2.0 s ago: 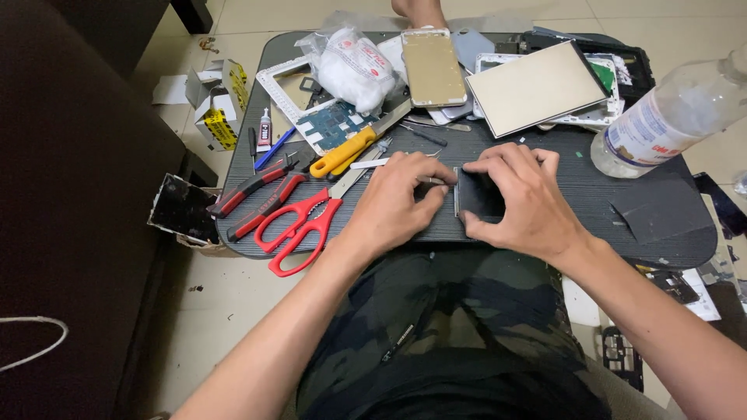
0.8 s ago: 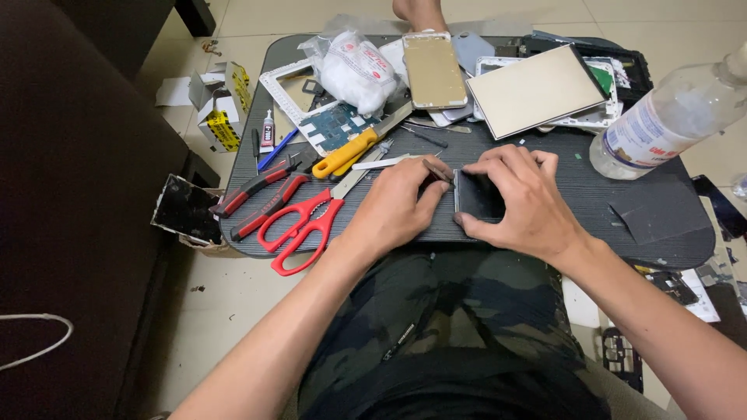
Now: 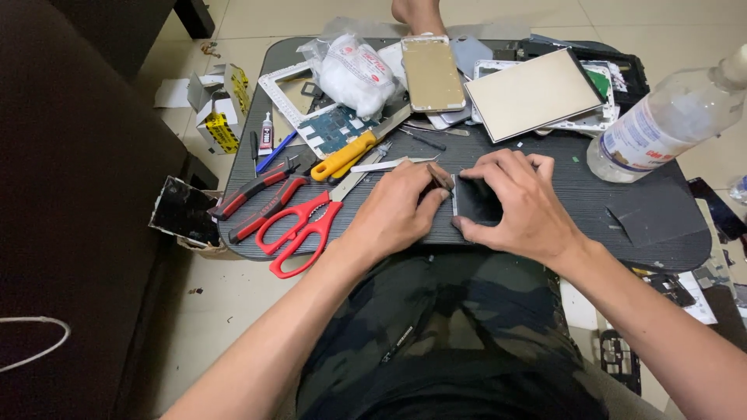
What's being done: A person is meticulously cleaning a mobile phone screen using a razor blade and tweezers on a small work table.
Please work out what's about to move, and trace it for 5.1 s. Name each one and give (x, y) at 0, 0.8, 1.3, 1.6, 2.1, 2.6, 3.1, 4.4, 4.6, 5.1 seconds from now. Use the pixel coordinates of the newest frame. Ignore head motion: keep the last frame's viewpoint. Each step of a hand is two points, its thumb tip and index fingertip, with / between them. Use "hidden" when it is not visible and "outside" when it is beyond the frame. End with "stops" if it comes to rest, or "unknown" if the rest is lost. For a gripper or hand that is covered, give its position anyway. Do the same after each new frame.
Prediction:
thin flat metal scraper: (438, 177) (438, 180) (432, 191) (429, 192) (409, 173) (423, 151) (415, 171) (434, 204) stops
left hand: (442, 194)/(448, 186) (443, 195)/(447, 188) (438, 203)/(444, 194) (440, 203)/(446, 193) (433, 180)/(433, 165) (443, 161)/(437, 160) (430, 188)/(433, 168) (443, 219)/(451, 207) stops
right hand: (459, 222)/(464, 176) (459, 223)/(465, 175) (456, 225)/(465, 172) (457, 225)/(465, 171) (456, 219)/(464, 170) (452, 218)/(460, 176) (456, 213)/(459, 174) (466, 192)/(461, 175) stops

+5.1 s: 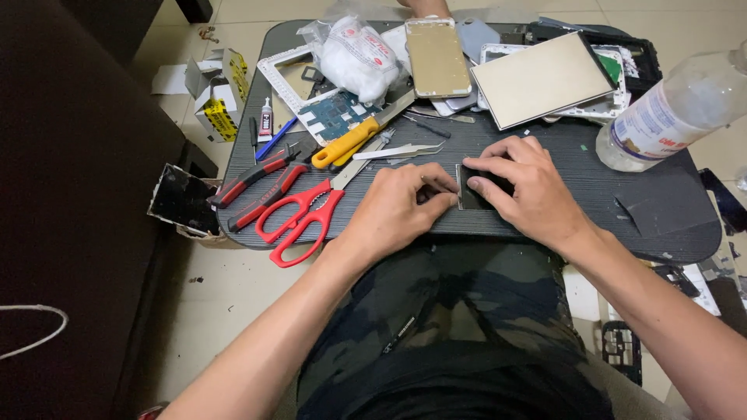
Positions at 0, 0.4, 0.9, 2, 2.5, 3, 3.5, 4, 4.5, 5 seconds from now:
thin flat metal scraper: (439, 194) (438, 192) (437, 185) (418, 165) (415, 176) stops
curved silver tweezers: (396, 152) (396, 152) (396, 152) (396, 152) (411, 149) (422, 155) (435, 163) (431, 162) (442, 170) (425, 161)
left hand: (449, 203)/(456, 194) (450, 200)/(457, 191) (448, 202)/(452, 193) (420, 179)/(398, 171) (401, 155)/(397, 144) (433, 148)/(432, 136) (436, 169)/(422, 166) (438, 163)/(420, 166) (444, 176)/(426, 180) (435, 162)/(422, 163)
right hand: (473, 180)/(466, 162) (474, 180)/(466, 162) (472, 181)/(465, 164) (475, 171)/(477, 155) (451, 207)/(473, 156) (457, 209)/(475, 159) (458, 205)/(489, 151) (456, 202)/(485, 152) (458, 202)/(481, 154) (453, 204)/(476, 146)

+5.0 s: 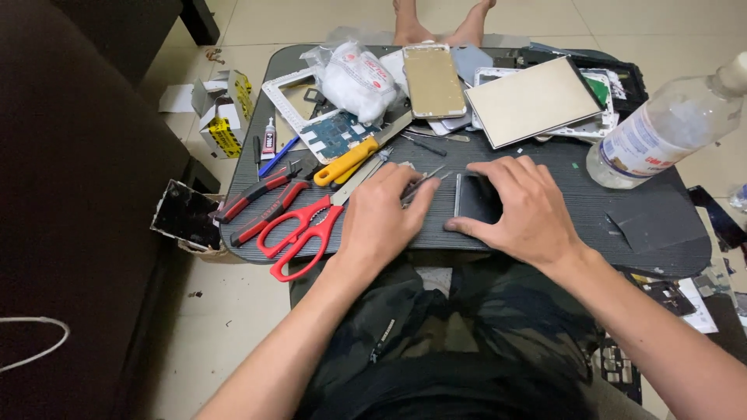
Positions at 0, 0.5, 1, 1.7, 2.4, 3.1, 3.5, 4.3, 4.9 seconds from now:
small black phone screen: (480, 198) (482, 199) (485, 197) (483, 198) (468, 185) stops
curved silver tweezers: (420, 182) (371, 163) (373, 156) (431, 184) (432, 153) (441, 163) (439, 164) stops
tiny cotton wad: hidden hidden hidden (470, 182) (462, 166) (471, 167) stops
left hand: (430, 183)/(418, 183) (376, 164)/(366, 170) (380, 160)/(371, 172) (438, 184)/(437, 188) (435, 159)/(430, 150) (443, 170)/(442, 161) (440, 170)/(440, 164) stops
right hand: (449, 222)/(470, 167) (455, 212)/(472, 173) (462, 203)/(477, 174) (475, 186)/(477, 182) (468, 167)/(463, 160) (473, 175)/(471, 167) (474, 168)/(469, 172) (473, 167)/(473, 184) (469, 173)/(469, 167)

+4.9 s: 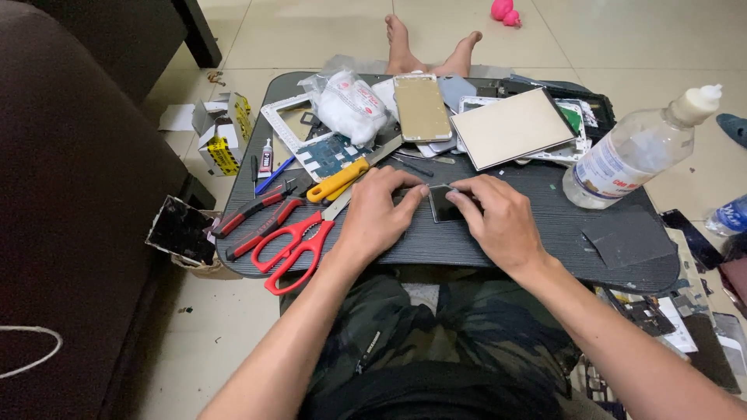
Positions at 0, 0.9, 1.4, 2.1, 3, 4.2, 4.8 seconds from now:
clear plastic alcohol bottle: (631, 153) (631, 153) (625, 151) (528, 177) (535, 173) (641, 159) (641, 159)
right hand: (452, 194)/(452, 188) (502, 177)/(517, 165) (590, 151)/(666, 123) (519, 201)/(526, 144) (519, 194)/(529, 141) (449, 200)/(453, 182) (453, 193)/(450, 191)

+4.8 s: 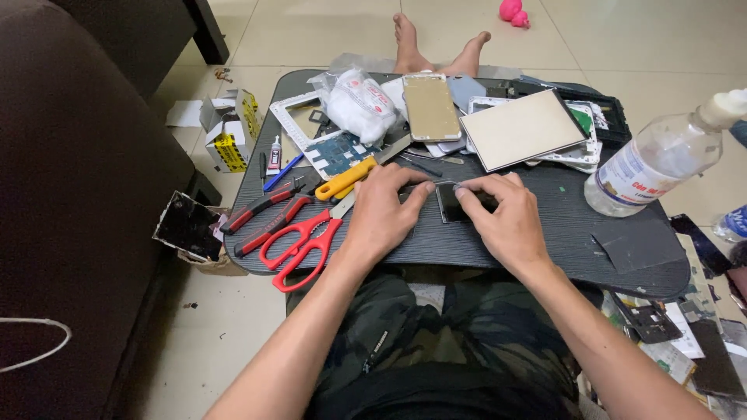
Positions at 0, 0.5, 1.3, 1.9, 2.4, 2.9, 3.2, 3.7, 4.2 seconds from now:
tiny cotton wad: (456, 188) (443, 183) (439, 185) (454, 197) (457, 195) (441, 189) stops
left hand: (427, 186)/(427, 182) (420, 184)/(415, 183) (420, 183)/(413, 184) (431, 195)/(426, 195) (429, 195)/(427, 191) (421, 187)/(414, 185) stops
right hand: (463, 192)/(460, 190) (464, 192)/(466, 173) (451, 208)/(451, 185) (457, 201)/(462, 198) (460, 198)/(463, 196) (440, 214)/(455, 185) stops

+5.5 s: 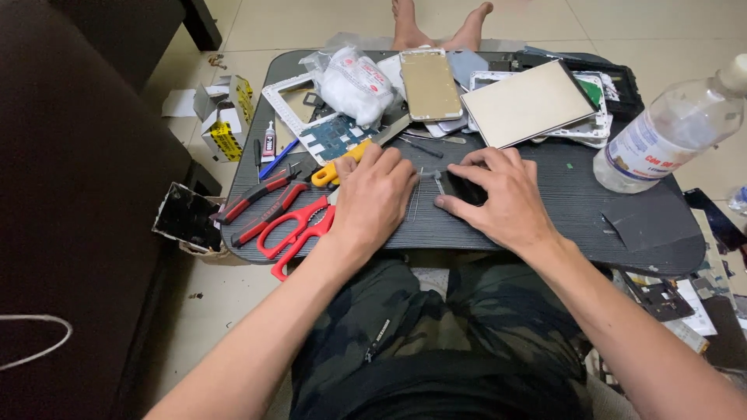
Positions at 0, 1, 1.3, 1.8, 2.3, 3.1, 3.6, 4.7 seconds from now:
curved silver tweezers: (423, 175) (423, 178) (423, 178) (423, 180) (423, 190) (420, 187) (421, 189) (422, 195)
tiny cotton wad: (437, 175) (438, 179) (438, 180) (440, 182) (443, 194) (437, 189) (439, 192) (442, 198)
left hand: (418, 173)/(410, 178) (414, 178)/(407, 179) (415, 180)/(408, 179) (415, 178)/(407, 181) (417, 190)/(411, 190) (411, 187)/(407, 187) (411, 190)/(406, 190) (411, 196)/(407, 194)
right hand: (439, 200)/(449, 170) (437, 206)/(446, 168) (438, 205)/(446, 169) (438, 206)/(446, 169) (437, 208)/(446, 169) (452, 202)/(446, 167) stops

